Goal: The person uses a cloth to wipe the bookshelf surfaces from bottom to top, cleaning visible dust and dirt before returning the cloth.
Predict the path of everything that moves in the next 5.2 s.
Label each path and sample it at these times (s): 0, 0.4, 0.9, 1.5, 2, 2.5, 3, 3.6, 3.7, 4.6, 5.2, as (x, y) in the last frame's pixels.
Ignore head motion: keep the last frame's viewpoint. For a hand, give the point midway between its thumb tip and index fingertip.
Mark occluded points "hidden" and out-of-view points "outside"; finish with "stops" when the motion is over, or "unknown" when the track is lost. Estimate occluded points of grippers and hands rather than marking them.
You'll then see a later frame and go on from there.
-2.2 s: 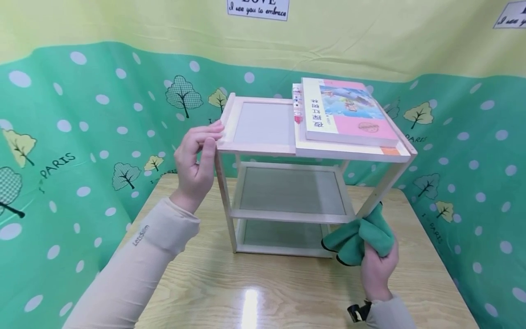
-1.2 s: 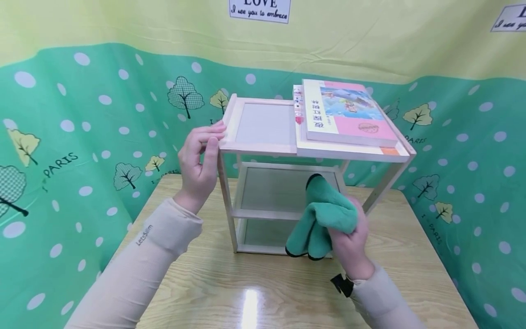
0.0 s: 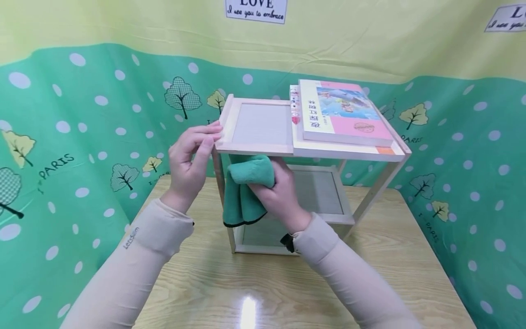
green cloth with black trim: (246, 186) (222, 187) (218, 184) (220, 189) (222, 199) (223, 205) (225, 205) (228, 197) (229, 195) (226, 196) (226, 208)
right hand: (247, 171) (223, 171) (219, 168) (220, 176) (220, 188) (222, 195) (220, 188) (223, 175) (221, 169) (222, 160) (216, 185)

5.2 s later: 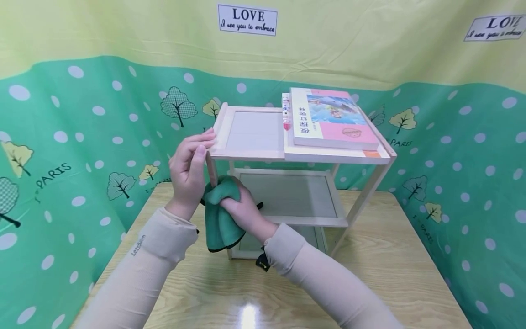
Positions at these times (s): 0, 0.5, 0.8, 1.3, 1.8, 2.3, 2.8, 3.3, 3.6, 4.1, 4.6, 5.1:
green cloth with black trim: (221, 212) (218, 212) (217, 215) (225, 220) (232, 230) (233, 242) (233, 260) (238, 257) (243, 251) (231, 249) (217, 247) (217, 240)
right hand: (212, 190) (211, 196) (218, 202) (224, 207) (230, 226) (231, 242) (231, 256) (236, 247) (239, 241) (229, 235) (218, 232) (209, 228)

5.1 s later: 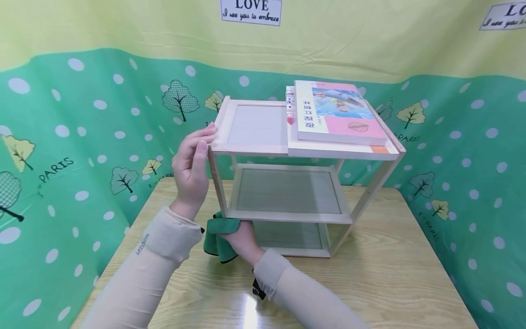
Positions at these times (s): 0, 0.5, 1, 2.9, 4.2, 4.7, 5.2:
green cloth with black trim: (219, 236) (224, 244) (226, 250) hidden (233, 251) stops
right hand: (211, 224) (216, 233) (218, 239) unknown

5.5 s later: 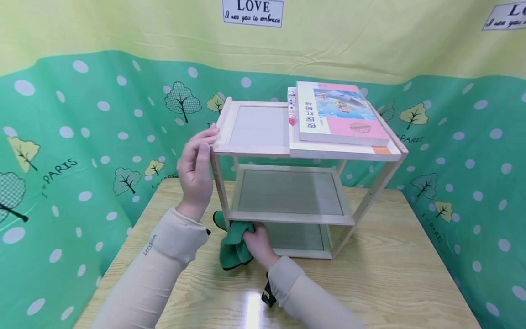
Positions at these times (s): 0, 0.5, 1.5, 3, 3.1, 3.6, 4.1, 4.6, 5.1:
green cloth with black trim: (233, 241) (234, 241) (232, 245) (230, 249) (229, 251) (220, 251) (220, 246) (221, 248) (225, 253)
right hand: (238, 224) (237, 224) (220, 235) (230, 243) (230, 243) (225, 234) (225, 228) (227, 227) (230, 242)

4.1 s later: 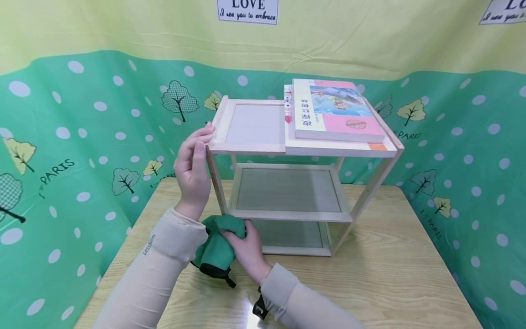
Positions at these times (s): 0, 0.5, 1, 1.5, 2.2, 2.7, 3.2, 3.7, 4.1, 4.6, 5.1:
green cloth with black trim: (218, 245) (220, 246) (223, 252) (229, 257) (239, 267) (251, 274) (271, 274) (290, 268) (295, 283) (288, 290) hidden
right hand: (223, 227) (225, 226) (228, 240) (231, 245) (236, 258) (246, 265) (267, 266) (290, 264) (292, 275) (281, 296) unknown

